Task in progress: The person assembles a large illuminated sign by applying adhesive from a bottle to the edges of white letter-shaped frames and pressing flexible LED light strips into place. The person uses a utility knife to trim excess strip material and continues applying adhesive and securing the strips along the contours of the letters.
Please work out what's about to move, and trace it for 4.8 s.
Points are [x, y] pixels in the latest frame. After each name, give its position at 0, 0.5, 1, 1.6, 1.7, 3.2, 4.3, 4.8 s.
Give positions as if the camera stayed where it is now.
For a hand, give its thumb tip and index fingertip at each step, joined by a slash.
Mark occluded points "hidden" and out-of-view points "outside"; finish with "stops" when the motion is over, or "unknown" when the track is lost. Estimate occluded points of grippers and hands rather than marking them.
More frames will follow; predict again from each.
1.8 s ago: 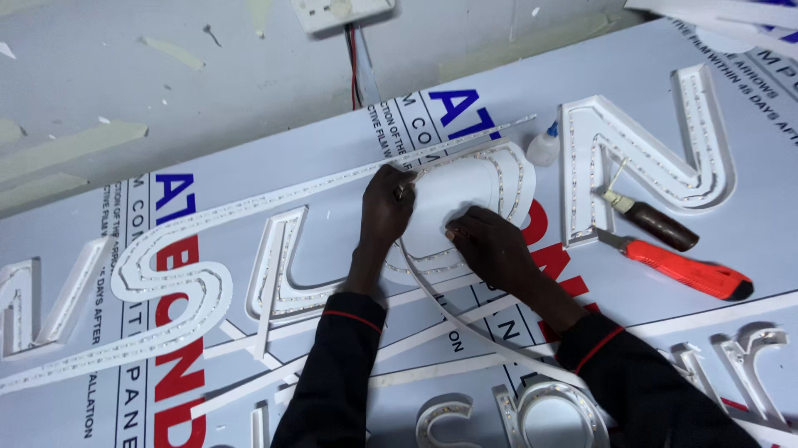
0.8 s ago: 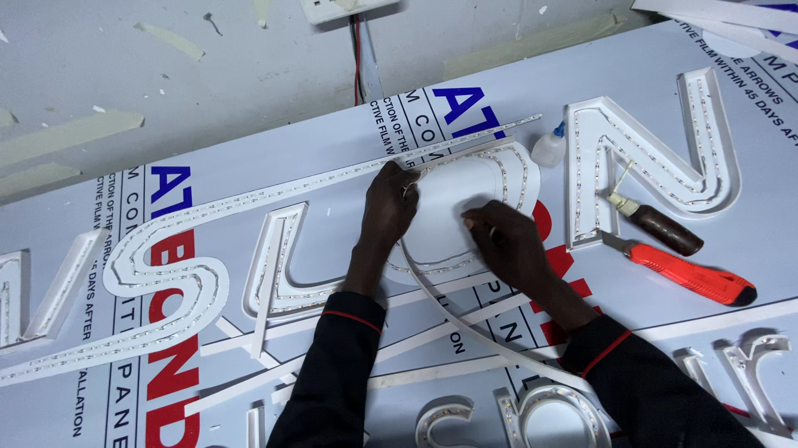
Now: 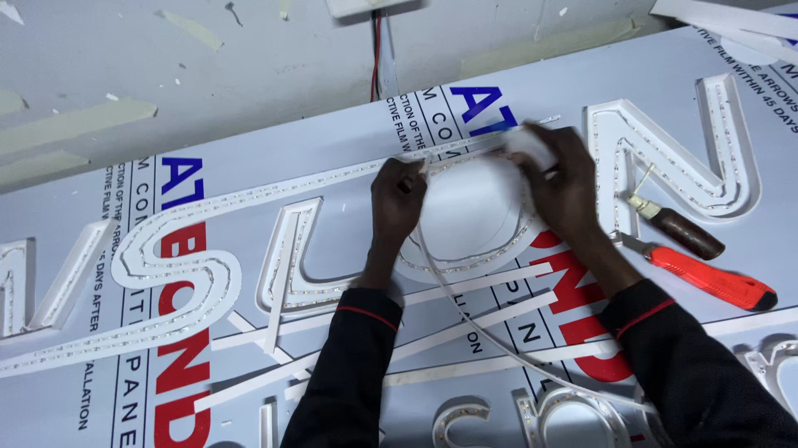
white glue bottle with blue nozzle: [529, 147] [488, 175] [483, 178] [479, 182] [475, 183] [535, 156] [565, 139] [562, 142]
right hand: [510, 153]/[528, 123] [475, 178]/[490, 162] [470, 175]/[483, 164] [468, 180]/[477, 168] [466, 184]/[475, 173] [520, 157]/[534, 141] [556, 153]/[582, 115] [448, 171]/[443, 172]

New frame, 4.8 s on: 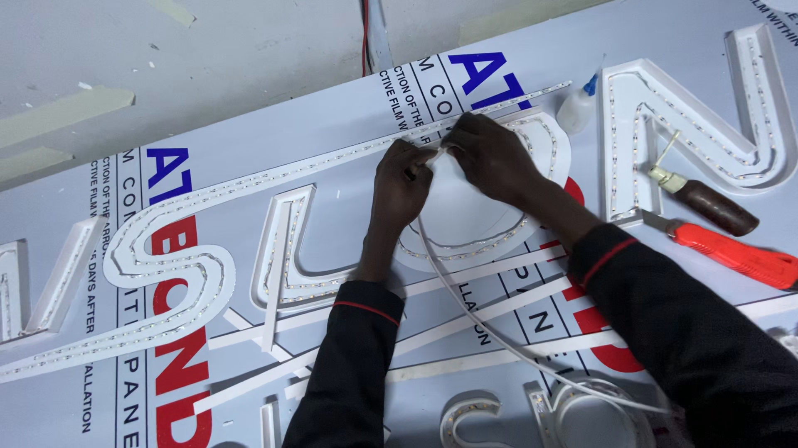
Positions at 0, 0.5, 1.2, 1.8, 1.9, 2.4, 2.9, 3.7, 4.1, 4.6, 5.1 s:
brown spray bottle with cream nozzle: [712, 207] [712, 207] [712, 207] [712, 207] [712, 207] [712, 207] [635, 182] [514, 143] [476, 146] [478, 146] [591, 178]
long flexible white strip: [475, 319] [469, 315] [469, 318] [467, 313] [466, 314] [468, 316] [476, 322] [472, 319] [464, 312] stops
right hand: [452, 147]/[446, 148] [443, 145]/[443, 147] [442, 145]/[444, 149] [444, 147]/[445, 150] [445, 148]/[446, 151] [445, 149]/[446, 154] [600, 159]/[604, 139] [517, 132]/[505, 153] [454, 129]/[472, 157] [451, 119]/[469, 173] [569, 183]/[596, 163]

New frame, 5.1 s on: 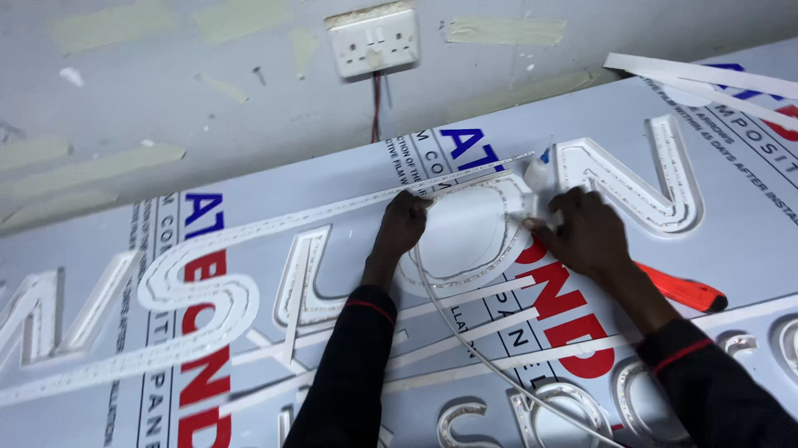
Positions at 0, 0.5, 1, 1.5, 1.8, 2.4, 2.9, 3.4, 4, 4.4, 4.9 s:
brown spray bottle with cream nozzle: [551, 224] [580, 248] stops
long flexible white strip: [456, 335] [449, 319] [440, 318] [452, 283] [454, 280] [472, 265] [470, 259] [476, 258] [486, 254] [485, 257] [479, 261]
left hand: [419, 207]/[431, 202] [422, 212]/[433, 200] [413, 226]/[421, 211] [410, 237]/[415, 225] [412, 237]/[417, 226] [411, 245]/[416, 227] [414, 255]/[418, 231] [416, 247]/[415, 229] [423, 257]/[420, 253] stops
right hand: [534, 226]/[554, 213] [435, 339]/[433, 299] [440, 332]/[422, 293] [475, 307]/[446, 285] [487, 295]/[456, 281] [498, 264]/[470, 255] [487, 263]/[469, 253] [483, 271]/[469, 259] [482, 273]/[469, 263] [481, 269]/[468, 262] [484, 275]/[468, 265]

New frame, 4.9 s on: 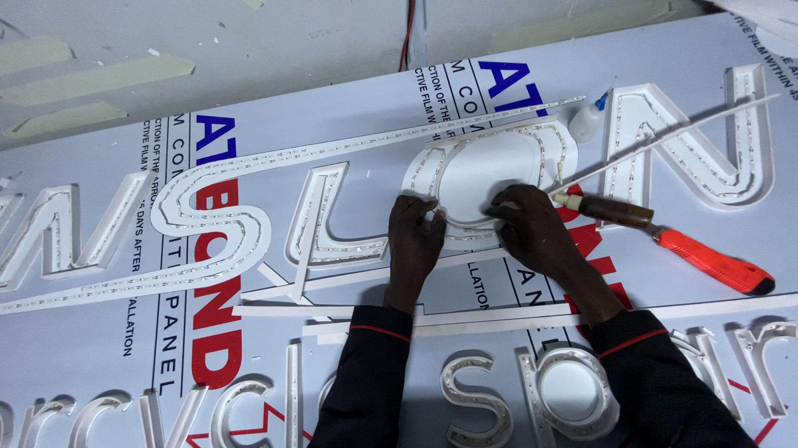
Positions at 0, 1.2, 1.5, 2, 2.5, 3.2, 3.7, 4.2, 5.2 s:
white glue bottle with blue nozzle: [587, 119] [413, 161] [403, 172] [402, 168] [406, 143] [423, 131] [550, 137] [597, 132] [591, 132]
brown spray bottle with cream nozzle: [611, 210] [611, 210] [611, 210] [611, 210] [611, 210] [611, 210] [611, 210] [611, 210] [490, 213]
long flexible white strip: [501, 215] [505, 219] [497, 218] [494, 223] [497, 225] [501, 224] [532, 210] [555, 216] [499, 240]
left hand: [440, 210]/[436, 203] [433, 219]/[409, 195] [431, 218]/[406, 193] [431, 220]/[407, 196] [432, 219]/[412, 199] [434, 218]/[419, 201] [439, 216]/[431, 196] [441, 215]/[425, 194] [436, 215]/[414, 188]
right hand: [505, 230]/[488, 218] [401, 163]/[403, 145] [390, 173]/[390, 157] [393, 171]/[385, 152] [402, 149]/[394, 130] [408, 135]/[412, 116] [531, 140]/[544, 114] [591, 144]/[617, 107] [460, 202]/[484, 230]

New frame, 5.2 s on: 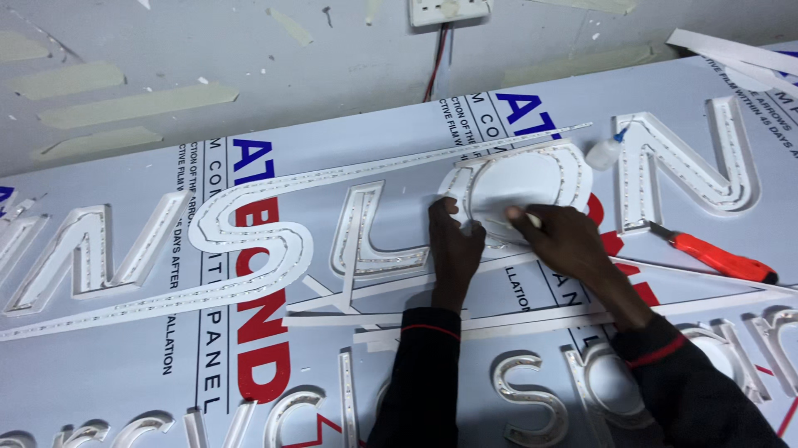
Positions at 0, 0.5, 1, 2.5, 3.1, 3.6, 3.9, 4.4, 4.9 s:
brown spray bottle with cream nozzle: [534, 220] [493, 202] [492, 189] [430, 207] stops
long flexible white strip: [536, 248] [571, 248] [573, 250] [614, 256] [612, 252] [613, 227] [612, 220] [605, 219] [612, 222]
left hand: [473, 227]/[453, 202] [472, 227]/[453, 201] [473, 228]/[453, 200] [484, 220]/[481, 217] [486, 221]/[484, 218] [488, 221]/[488, 218] [485, 222]/[484, 220] stops
right hand: [509, 210]/[525, 238] [471, 200]/[496, 210] [471, 178]/[489, 201] [541, 257]/[530, 247] [548, 256]/[536, 241] [550, 253]/[541, 237] [557, 243]/[551, 231] [562, 239]/[562, 223] [611, 156]/[641, 123]

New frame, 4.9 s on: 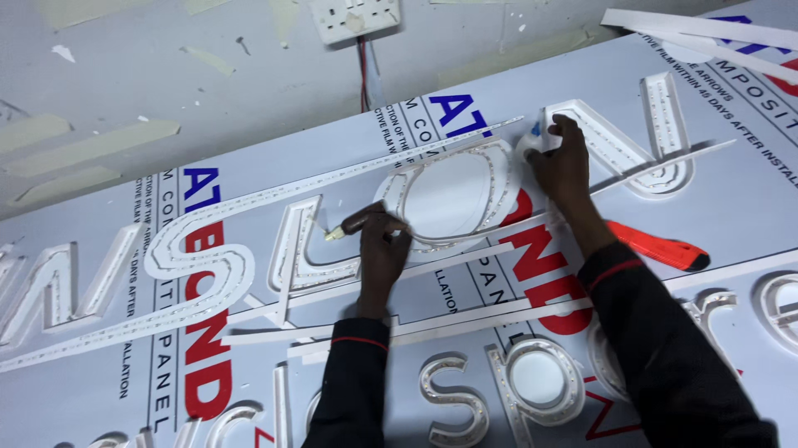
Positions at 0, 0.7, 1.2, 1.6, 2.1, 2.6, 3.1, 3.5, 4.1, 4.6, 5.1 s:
white glue bottle with blue nozzle: [530, 144] [358, 178] [358, 184] stops
long flexible white strip: [530, 220] [497, 227] [521, 225] [523, 225] [489, 216] [492, 200] [486, 212] [487, 207] stops
left hand: [405, 229]/[404, 228] [403, 224]/[404, 225] [407, 231]/[406, 227] [404, 232]/[403, 232] [406, 229]/[405, 232] [410, 228]/[408, 228] [412, 235]/[410, 229] [416, 234]/[413, 228] [421, 237]/[412, 228] [422, 235]/[426, 232] [421, 234]/[427, 233]
right hand: [530, 153]/[555, 117] [351, 180]/[349, 168] [536, 224]/[534, 211] [526, 214]/[542, 219] [480, 203]/[461, 183] [494, 200]/[488, 199] [489, 214]/[488, 216] [490, 207]/[490, 207] [490, 217]/[487, 210] [491, 209]/[492, 209] [486, 210]/[491, 206]

